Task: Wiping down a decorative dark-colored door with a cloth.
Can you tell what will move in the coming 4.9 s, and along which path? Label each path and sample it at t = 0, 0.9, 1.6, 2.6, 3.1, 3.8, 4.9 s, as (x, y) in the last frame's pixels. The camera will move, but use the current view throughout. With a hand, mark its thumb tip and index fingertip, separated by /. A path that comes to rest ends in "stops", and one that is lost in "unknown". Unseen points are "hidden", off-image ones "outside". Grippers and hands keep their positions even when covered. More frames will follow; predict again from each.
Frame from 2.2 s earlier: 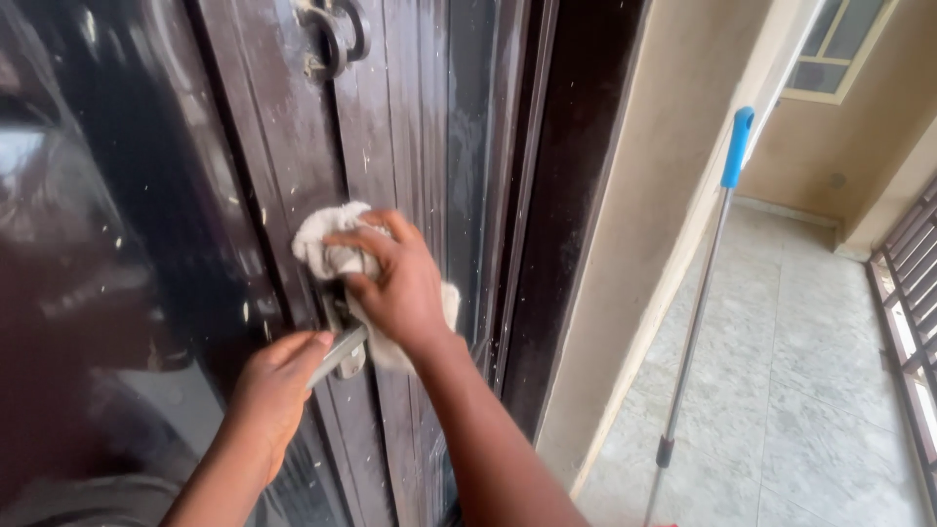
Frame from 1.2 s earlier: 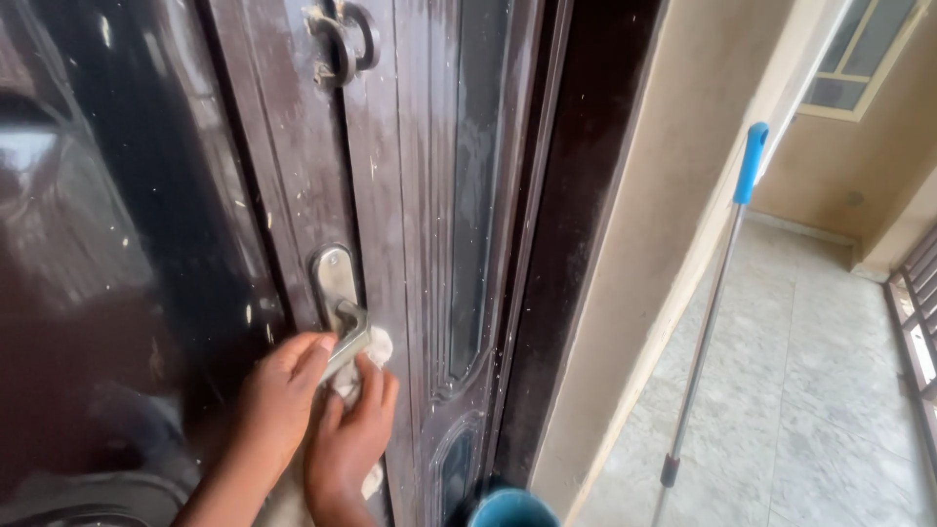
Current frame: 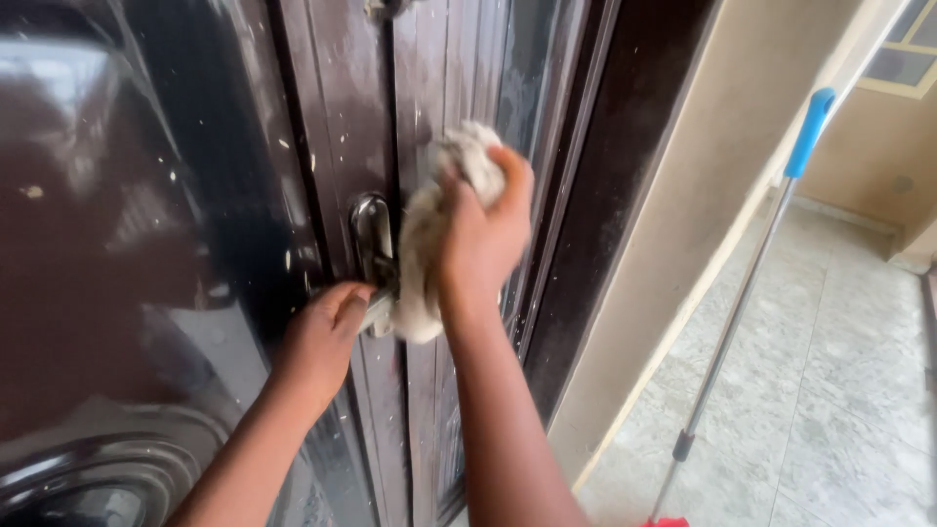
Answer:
off-white cloth: (436, 227) (381, 298) (117, 78) (199, 242) outside hidden hidden
left hand: (364, 296)/(376, 296) (326, 245)/(351, 229) outside (205, 152)/(206, 119) unknown
right hand: (455, 175)/(489, 147) (395, 266)/(379, 176) outside (157, 310)/(235, 223) outside unknown

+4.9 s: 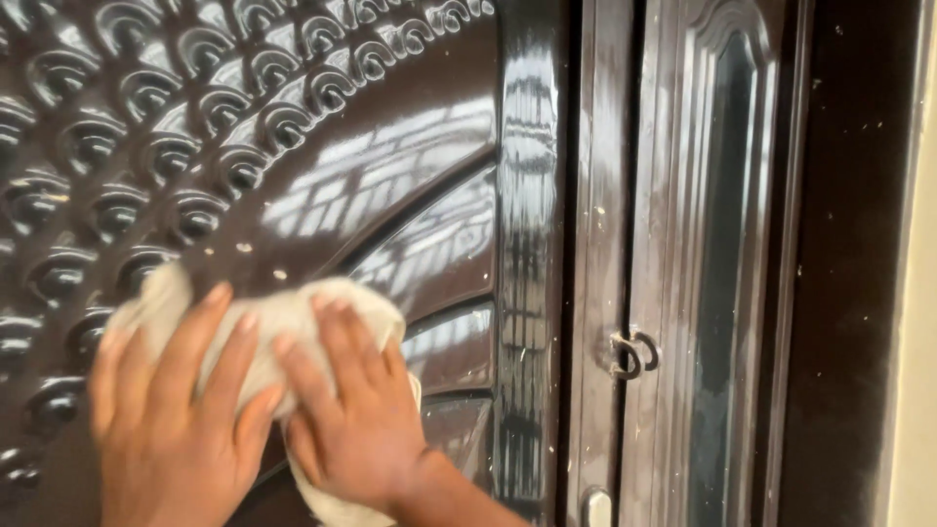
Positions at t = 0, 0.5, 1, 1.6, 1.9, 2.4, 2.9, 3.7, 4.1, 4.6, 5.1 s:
off-white cloth: (271, 351) (198, 182) (164, 457) outside (110, 14) (111, 179) (104, 426) (198, 38) (217, 158) (208, 401) (285, 66)
left hand: (276, 387)/(245, 327) (177, 180)/(133, 127) (163, 523)/(87, 481) outside (157, 49)/outside (136, 214)/(53, 124) (113, 463)/(40, 422) (206, 83)/(166, 10) (235, 181)/(201, 126) (228, 428)/(190, 374) (279, 87)/(246, 17)
right hand: (306, 389)/(296, 322) (243, 203)/(159, 163) (207, 483)/(123, 521) outside (204, 30)/outside (147, 187)/(89, 135) (123, 453)/(78, 427) (217, 54)/outside (238, 173)/(235, 137) (235, 422)/(219, 389) unknown

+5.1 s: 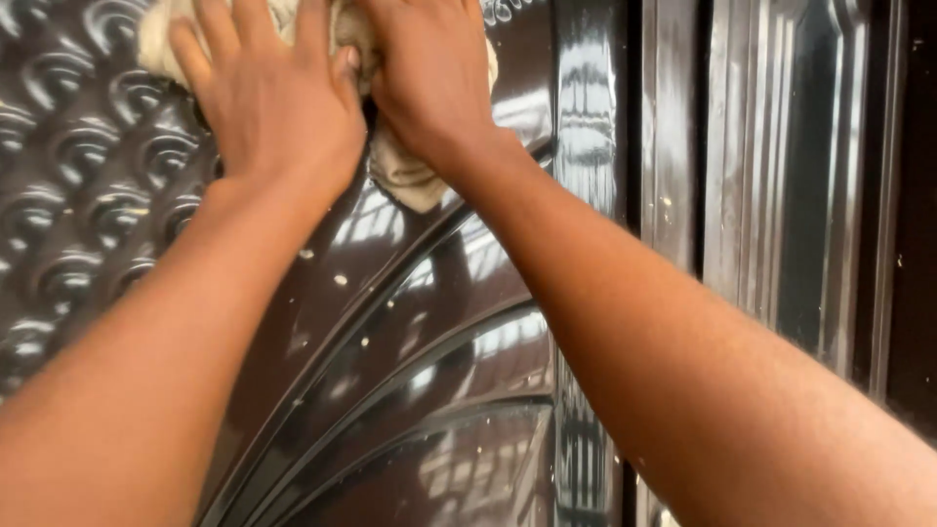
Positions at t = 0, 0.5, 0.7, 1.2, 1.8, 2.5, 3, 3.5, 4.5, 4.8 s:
off-white cloth: (354, 44) (347, 134) (371, 223) (375, 402) (188, 93) (139, 321) (91, 86) (52, 101) (50, 461) (208, 198)
left hand: (348, 66)/outside (393, 170)/(352, 100) (409, 261)/(386, 187) (351, 425)/(371, 369) (137, 134)/(136, 85) (136, 368)/(127, 303) (29, 167)/(14, 112) (24, 168)/outside (36, 508)/(22, 451) unknown

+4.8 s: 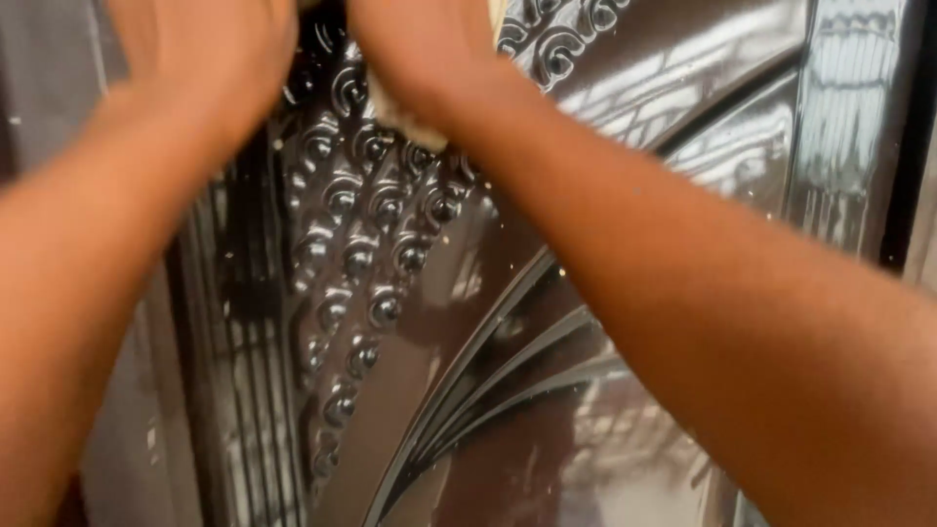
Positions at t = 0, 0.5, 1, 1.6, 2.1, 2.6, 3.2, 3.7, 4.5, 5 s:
off-white cloth: (403, 117) (359, 31) (352, 283) outside (445, 47) (437, 250) (520, 32) (541, 149) (573, 282) (526, 92)

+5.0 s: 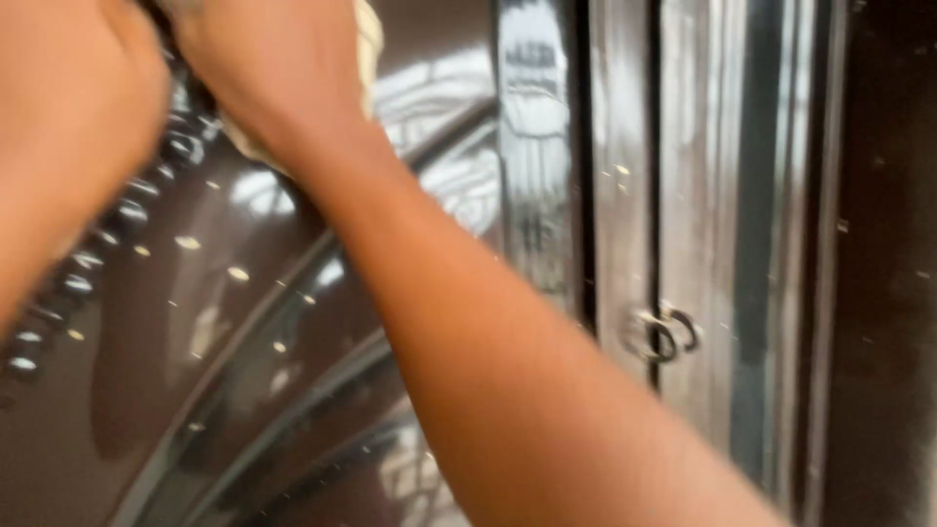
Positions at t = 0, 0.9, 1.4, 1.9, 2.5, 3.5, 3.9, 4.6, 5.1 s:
off-white cloth: (249, 117) (44, 519) outside (15, 193) outside (126, 166) (34, 268) (129, 279) (234, 91)
left hand: (86, 53)/(87, 49) outside/(11, 439) outside outside outside unknown
right hand: outside/(204, 4) (122, 526)/(55, 445) outside outside/(35, 61) outside (153, 82)/(146, 66) (94, 245)/(44, 179) (174, 249)/(148, 183) (282, 72)/outside

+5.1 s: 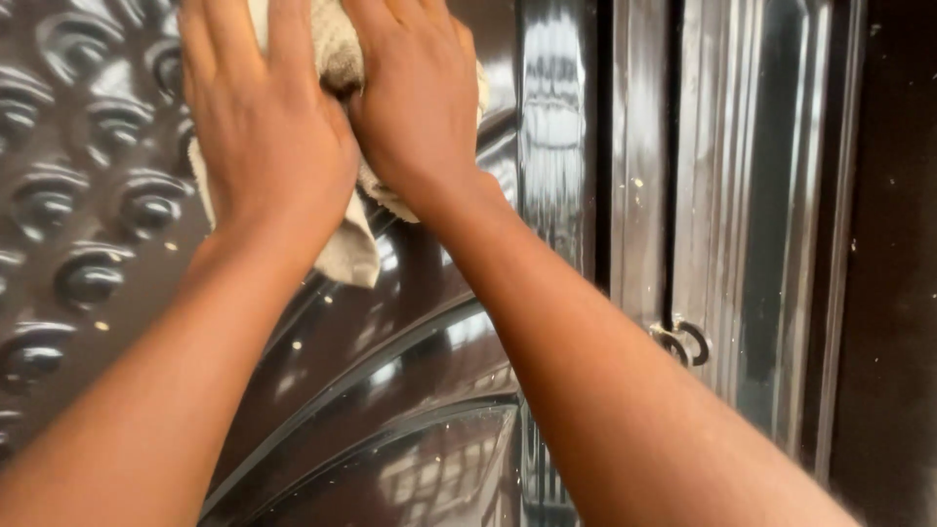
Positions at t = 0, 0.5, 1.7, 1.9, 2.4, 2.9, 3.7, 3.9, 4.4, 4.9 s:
off-white cloth: (337, 88) (372, 247) (132, 39) (112, 114) (93, 279) (137, 232) (204, 162) (291, 32) (327, 217) (445, 77)
left hand: (310, 82)/outside (348, 248)/(345, 155) (55, 65)/outside (63, 151)/(21, 31) (21, 319)/outside unknown
right hand: (371, 74)/outside (405, 229)/(386, 141) unknown

